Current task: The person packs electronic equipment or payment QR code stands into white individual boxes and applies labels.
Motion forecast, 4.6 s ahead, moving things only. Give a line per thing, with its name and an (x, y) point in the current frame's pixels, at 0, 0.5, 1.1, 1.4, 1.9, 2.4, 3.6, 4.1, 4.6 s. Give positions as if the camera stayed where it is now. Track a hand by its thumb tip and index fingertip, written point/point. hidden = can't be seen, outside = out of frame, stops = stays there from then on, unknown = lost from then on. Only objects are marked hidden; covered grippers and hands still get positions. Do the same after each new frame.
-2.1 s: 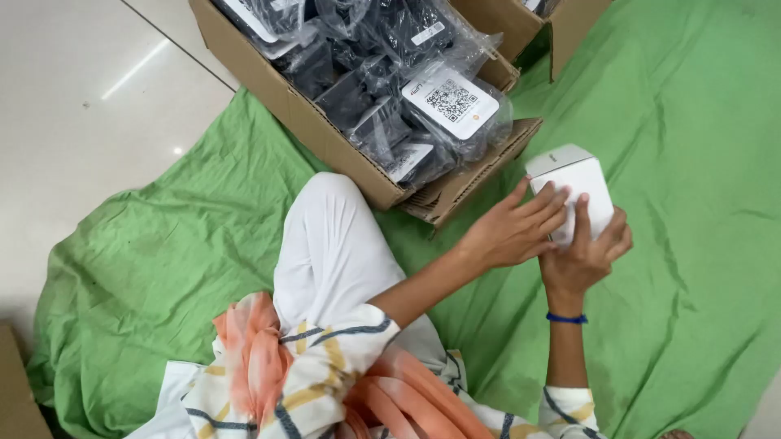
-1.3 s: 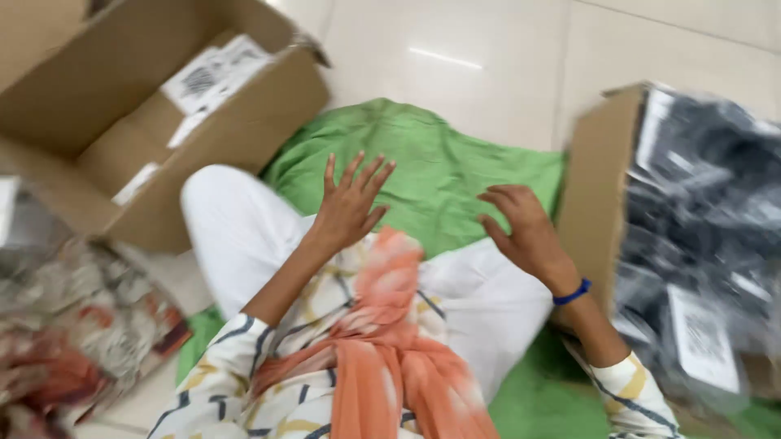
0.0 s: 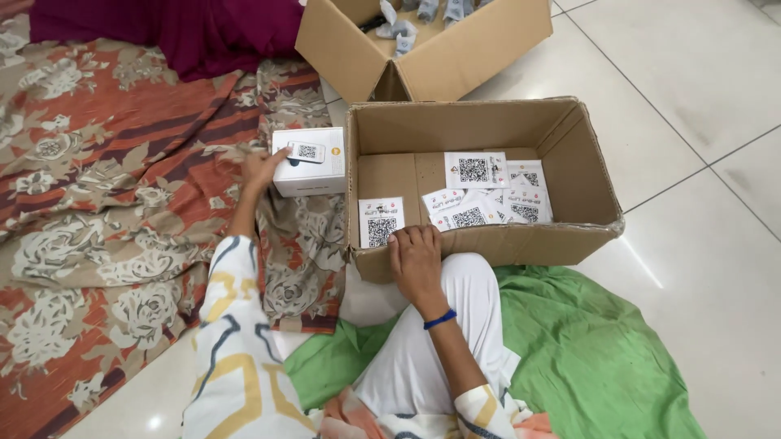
white product box: (309, 160) (304, 162) (276, 193) (251, 231) (647, 425) (669, 424) (670, 427) (654, 418) (637, 418)
left hand: (289, 152)/(277, 163) (282, 205)/(278, 133) (303, 212)/(290, 148) (267, 264)/(219, 195) (583, 402)/(639, 348) (625, 369)/(631, 331) (568, 413)/(597, 414) (586, 435)/(599, 410) (573, 428)/(608, 395)
right hand: (392, 237)/(393, 234) (368, 276)/(380, 251) (307, 257)/(305, 229) (257, 290)/(241, 246) (632, 415)/(671, 395) (592, 409)/(668, 396) (633, 436)/(636, 431) outside/(635, 429) unknown

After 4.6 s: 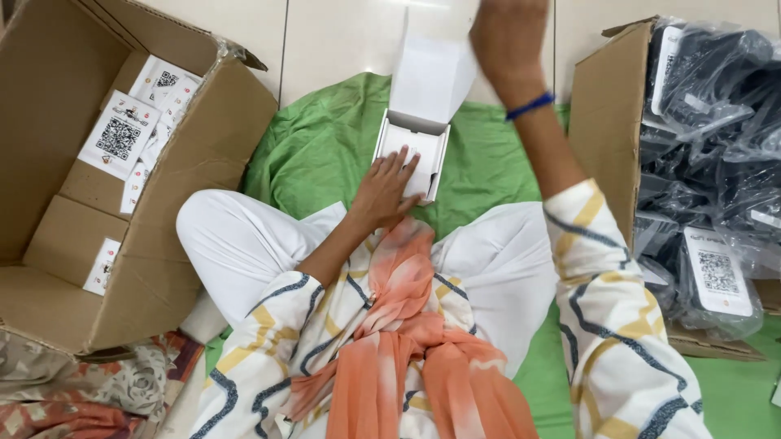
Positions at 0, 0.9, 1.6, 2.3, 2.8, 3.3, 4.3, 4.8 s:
white product box: (412, 152) (381, 151) (413, 152) stops
plastic-wrapped QR payment device: (716, 273) (716, 273) (723, 283) (468, 196) (326, 181) (318, 173) (401, 156) (404, 175)
left hand: (419, 197)/(412, 151) (450, 185)/(460, 172) (656, 303)/(716, 280) (472, 200)/(464, 160) (320, 165)/(332, 145) (311, 165)/(285, 132) (403, 115)/(392, 107) (401, 133)/(397, 105)

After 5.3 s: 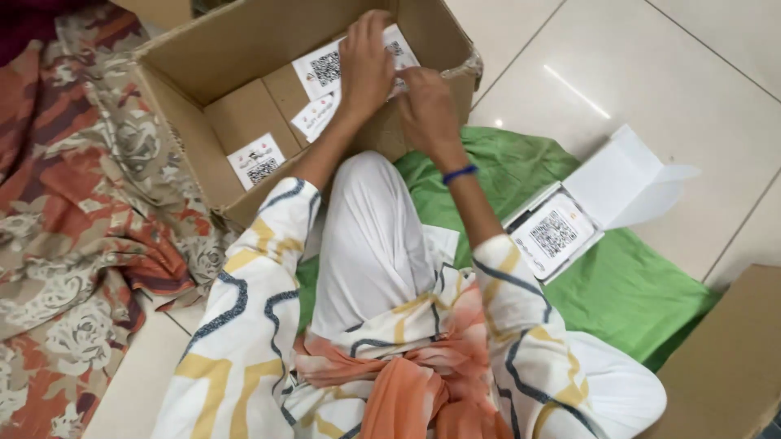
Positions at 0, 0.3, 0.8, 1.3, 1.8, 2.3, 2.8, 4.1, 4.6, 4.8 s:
QR code card: (320, 116) (334, 100) (324, 53) (423, 62) (651, 290) (629, 261) (590, 266) (580, 255) stops
left hand: (391, 64)/(387, 25) (330, 130)/(311, 89) (305, 45)/(297, 55) (375, 40)/(377, 36) (585, 239)/(601, 240) (570, 267)/(586, 242) (573, 225)/(576, 218) (578, 264)/(589, 202) (588, 228)/(597, 196) (583, 227)/(585, 211)
right hand: (404, 95)/(405, 84) (341, 110)/(350, 104) (365, 110)/(373, 85) (431, 134)/(475, 87) (673, 308)/(672, 279) (645, 265)/(658, 257) (587, 301)/(587, 291) (602, 266)/(636, 262) (605, 271)/(610, 271) (603, 270)/(610, 267)

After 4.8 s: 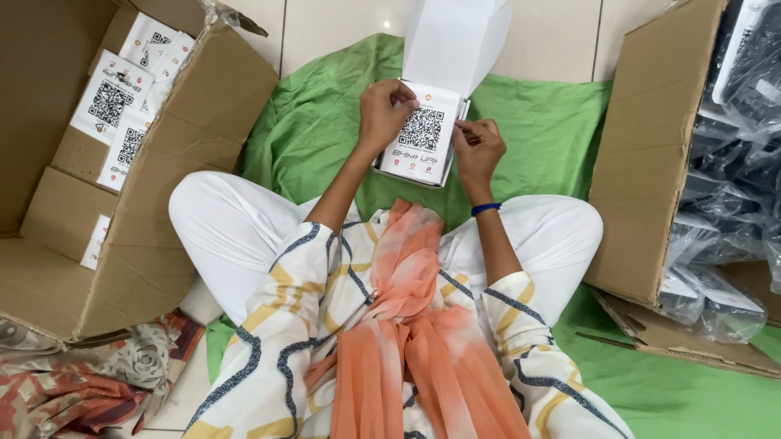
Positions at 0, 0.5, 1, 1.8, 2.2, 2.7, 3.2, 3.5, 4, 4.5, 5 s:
white product box: (421, 134) (421, 134) (426, 124) (429, 120) (426, 121) (428, 133) (436, 122) (443, 112) (440, 111) (441, 115) (439, 127)
QR code card: (421, 132) (440, 135) (426, 125) (426, 125) (426, 125) (426, 125) hidden hidden hidden hidden hidden
left hand: (412, 101)/(404, 85) (456, 126)/(454, 85) (384, 7)/(362, 20) (392, 122)/(410, 56) (390, 129)/(414, 70) (388, 149)/(414, 91) (411, 134)/(422, 87) (419, 109)/(419, 54) (412, 82)/(423, 46) (403, 107)/(421, 67) (414, 170)/(423, 118)
right hand: (455, 127)/(457, 120) (458, 139)/(471, 126) (508, 27)/(484, 27) (474, 144)/(486, 80) (466, 151)/(482, 85) (447, 168)/(464, 113) (460, 139)/(471, 101) (500, 120)/(497, 54) (488, 101)/(501, 60) (483, 120)/(497, 78) (449, 164)/(446, 106)

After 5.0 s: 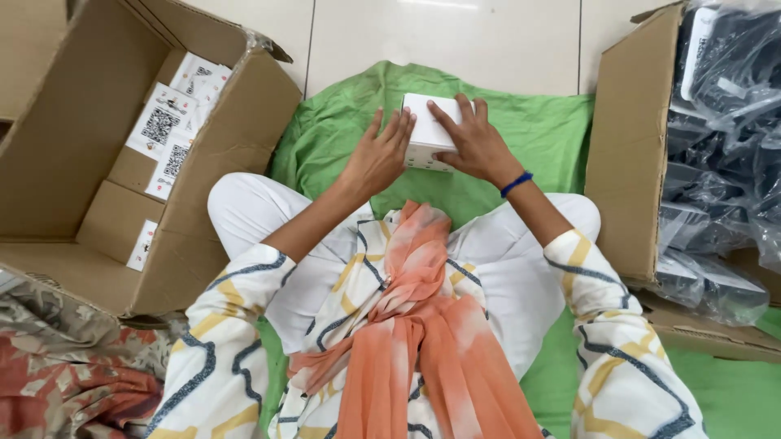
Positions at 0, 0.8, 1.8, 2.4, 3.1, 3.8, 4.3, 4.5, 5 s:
white product box: (431, 132) outside hidden hidden hidden hidden hidden hidden (669, 305)
white product box: hidden hidden outside outside outside outside (336, 107) (369, 92) (358, 97)
left hand: (408, 168)/(414, 119) outside (169, 265)/(149, 291) outside (24, 213)/outside outside (324, 147)/(336, 67) (357, 127)/(371, 65) (364, 130)/(370, 74)
right hand: (440, 160)/(434, 106) outside (129, 246)/(92, 220) (96, 270)/(133, 262) (84, 263)/(119, 256) (85, 222)/(39, 189) (368, 152)/(385, 95) (379, 136)/(404, 75) (393, 128)/(378, 84)

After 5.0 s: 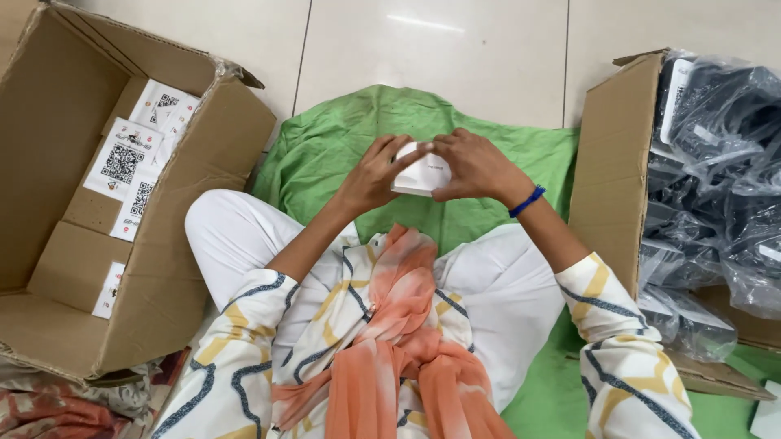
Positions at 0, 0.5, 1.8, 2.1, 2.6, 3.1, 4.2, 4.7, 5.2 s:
white product box: (421, 169) (425, 185) (418, 182) (419, 172) (413, 183) stops
plastic-wrapped QR payment device: hidden hidden hidden hidden hidden (694, 233) (314, 199) (325, 188) (403, 183)
left hand: (406, 189)/(424, 139) (405, 220)/(414, 209) (408, 203)/(422, 169) (416, 188)/(424, 156) (611, 197)/(652, 160) (671, 240)/(698, 188) (288, 152)/(270, 148) (315, 170)/(304, 153) (400, 144)/(388, 132)
right hand: (441, 190)/(426, 146) (440, 156)/(442, 153) (457, 120)/(458, 123) (424, 232)/(422, 222) unknown

